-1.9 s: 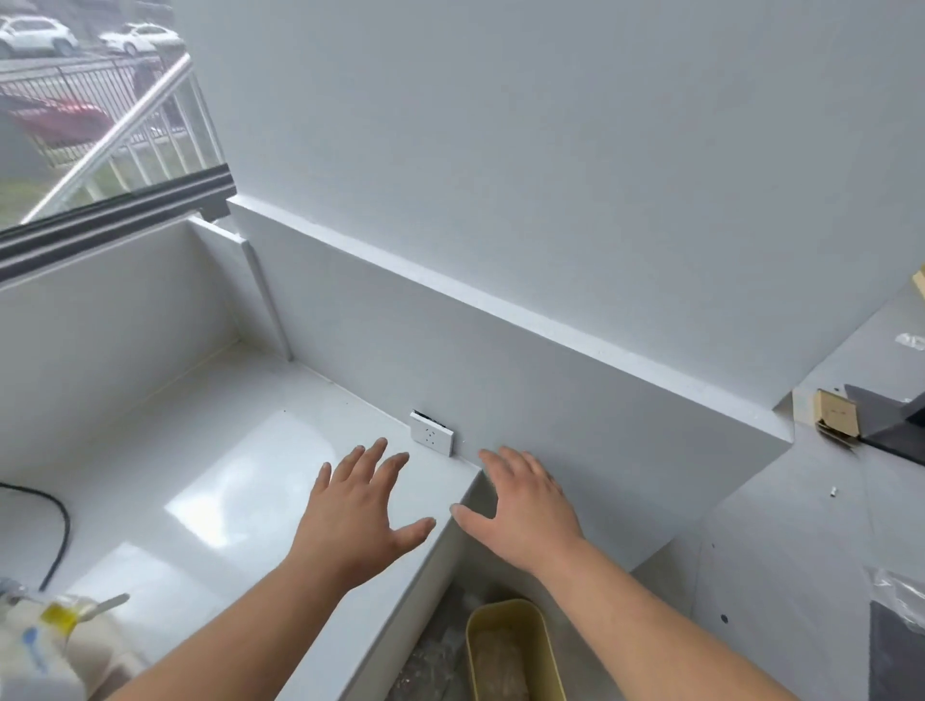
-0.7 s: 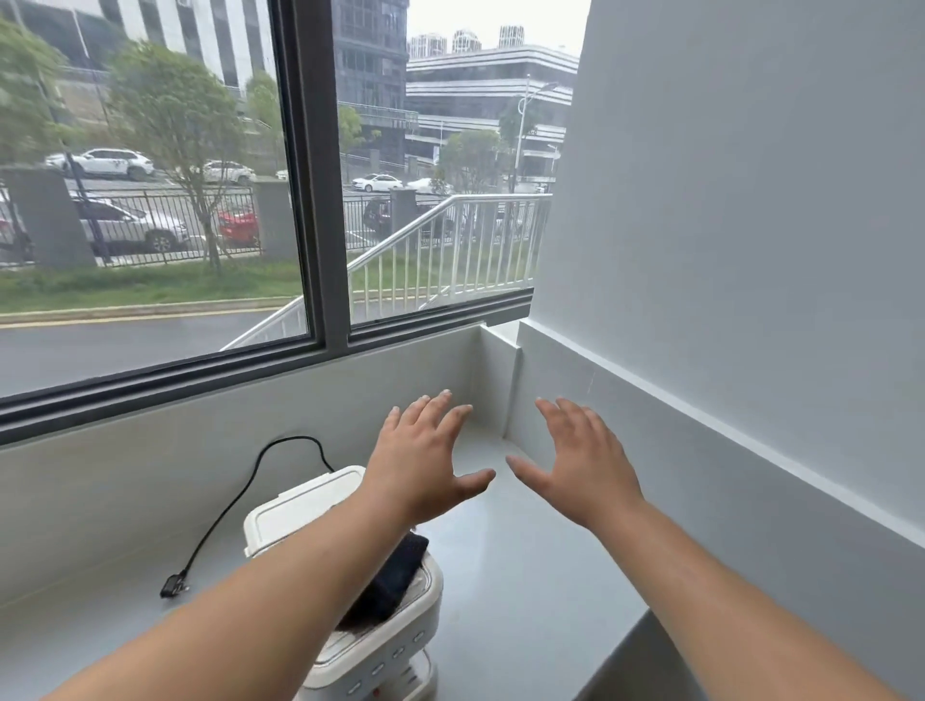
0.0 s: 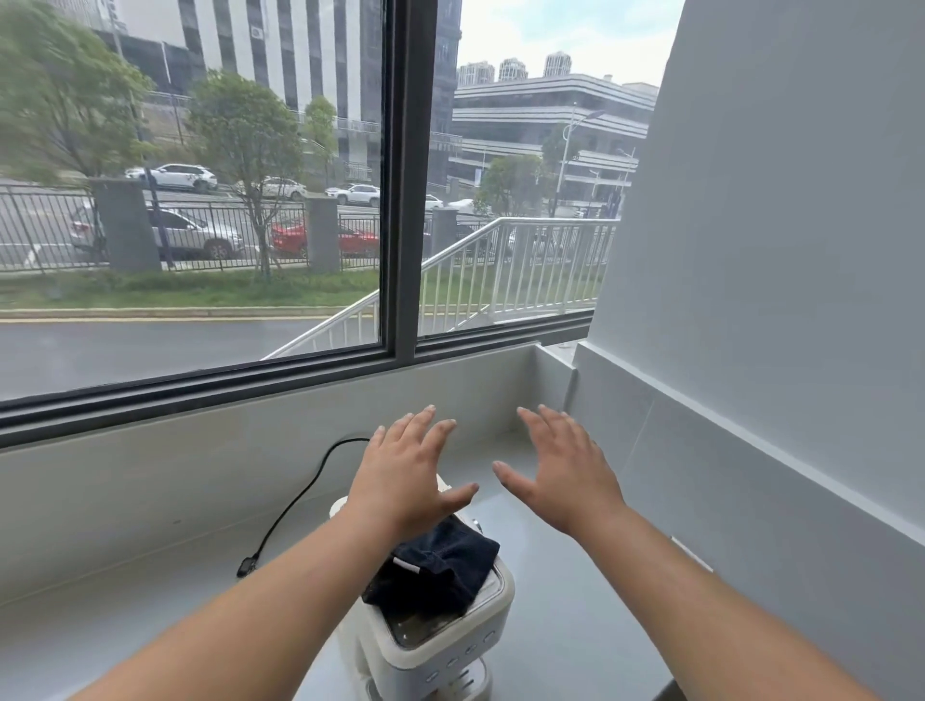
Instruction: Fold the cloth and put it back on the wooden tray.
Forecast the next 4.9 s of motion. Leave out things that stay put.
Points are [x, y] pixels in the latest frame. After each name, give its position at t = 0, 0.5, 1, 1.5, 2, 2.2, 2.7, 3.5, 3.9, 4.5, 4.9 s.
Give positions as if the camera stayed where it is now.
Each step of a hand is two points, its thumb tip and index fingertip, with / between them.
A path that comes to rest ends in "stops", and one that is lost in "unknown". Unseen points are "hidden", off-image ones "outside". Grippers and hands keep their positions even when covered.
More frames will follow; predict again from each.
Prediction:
dark navy cloth: [437, 569] [437, 569] [437, 569] [437, 569] [465, 548] [465, 541] [470, 514] [428, 490] [409, 478] [392, 445] [361, 434]
left hand: [475, 482]/[450, 415] [417, 501]/[393, 443] [400, 536]/[354, 556] [394, 517]/[388, 530] [404, 463]/[409, 478] [412, 440]/[421, 452] [406, 387]/[412, 405] [356, 359]/[358, 381] [347, 381]/[319, 367] [282, 425]/[291, 482] [295, 410]/[320, 452]
right hand: [498, 463]/[524, 408] [441, 491]/[463, 432] [409, 521]/[417, 466] [425, 520]/[416, 476] [429, 515]/[408, 479] [432, 508]/[414, 482] [419, 485]/[422, 476] [393, 469]/[398, 480] [377, 416]/[367, 433] [374, 383]/[340, 411] [371, 366]/[334, 378]

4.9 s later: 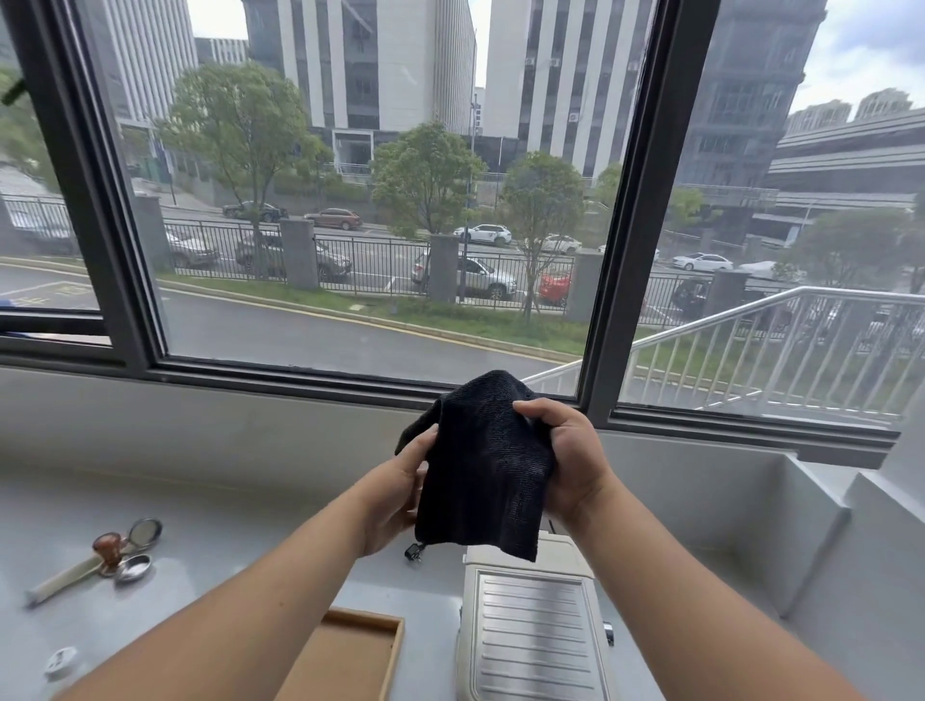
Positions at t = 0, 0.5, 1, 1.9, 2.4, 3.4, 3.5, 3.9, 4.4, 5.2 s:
dark navy cloth: [483, 465] [446, 467] [412, 452] [370, 452] [336, 492] [344, 472] [354, 464] [374, 434] [363, 473] [340, 596]
left hand: [445, 427]/[463, 472] [394, 408]/[390, 423] [345, 404]/[337, 425] [297, 408]/[292, 411] [320, 436]/[315, 440] [336, 419]/[330, 425] [337, 422]/[327, 430] [342, 413]/[355, 435] [333, 448]/[335, 449] [301, 582]/[307, 568]
right hand: [507, 408]/[474, 410] [505, 428]/[483, 431] [481, 435]/[470, 424] [437, 431]/[443, 440] [361, 435]/[368, 442] [350, 442]/[346, 421] [359, 438]/[354, 415] [385, 413]/[381, 395] [393, 452]/[377, 443] [362, 588]/[357, 571]

